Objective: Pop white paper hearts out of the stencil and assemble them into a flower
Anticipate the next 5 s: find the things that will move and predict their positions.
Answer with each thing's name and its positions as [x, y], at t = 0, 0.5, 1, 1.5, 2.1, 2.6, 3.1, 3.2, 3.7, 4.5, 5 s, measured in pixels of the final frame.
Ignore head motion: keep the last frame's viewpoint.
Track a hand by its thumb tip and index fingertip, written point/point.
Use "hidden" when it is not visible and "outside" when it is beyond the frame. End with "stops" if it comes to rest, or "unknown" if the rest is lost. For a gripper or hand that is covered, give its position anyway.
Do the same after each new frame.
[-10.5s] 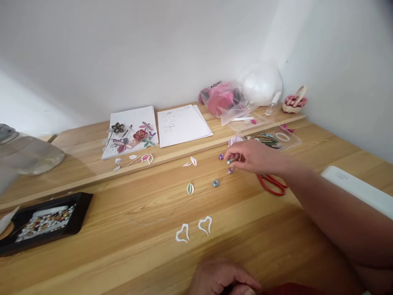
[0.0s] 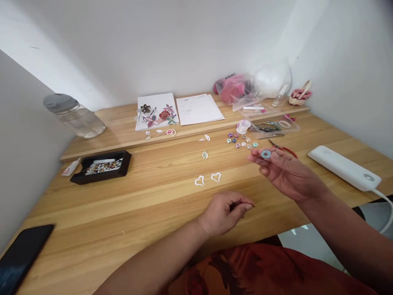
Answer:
blue thread spool: [266, 154] [272, 196] [268, 205] [254, 218] [241, 167] [235, 150] [228, 174] [226, 178] [217, 181] stops
left hand: [252, 205]/[255, 207] [239, 188]/[240, 185] [152, 204]/[153, 197] [187, 225]/[195, 230] [182, 162]/[184, 155] [187, 160]/[192, 157] [202, 178]/[212, 173] [200, 181]/[212, 175] [204, 177]/[205, 172] [215, 182]/[217, 162] [202, 177]/[215, 165]
right hand: [268, 155]/[260, 153] [276, 197]/[266, 194] [272, 213]/[262, 201] [258, 222]/[247, 213] [242, 169]/[239, 168] [235, 151]/[233, 151] [230, 175]/[226, 174] [227, 179]/[224, 177] [219, 183]/[216, 180] stops

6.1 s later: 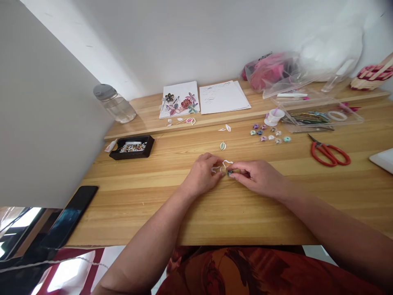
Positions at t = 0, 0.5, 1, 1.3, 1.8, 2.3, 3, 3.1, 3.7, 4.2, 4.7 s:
blue thread spool: [230, 173] [235, 167] [234, 169] [233, 170] [237, 164] stops
left hand: [223, 172]/[225, 163] [224, 174]/[232, 164] [222, 170]/[231, 163] [219, 165]/[229, 160] [223, 174]/[225, 157] [221, 173]/[224, 157] [220, 172]/[225, 161] [222, 174]/[225, 161] [218, 170]/[220, 161] stops
right hand: [233, 173]/[228, 170] [236, 169]/[233, 167] [236, 170]/[231, 169] [235, 170]/[231, 169] [239, 167]/[235, 163] stops

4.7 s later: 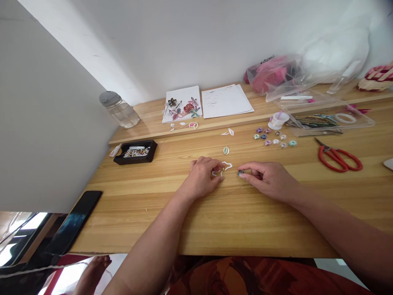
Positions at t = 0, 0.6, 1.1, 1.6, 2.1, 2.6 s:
left hand: [222, 177]/[225, 169] [215, 156]/[216, 162] [208, 155]/[214, 155] [211, 157]/[215, 156] stops

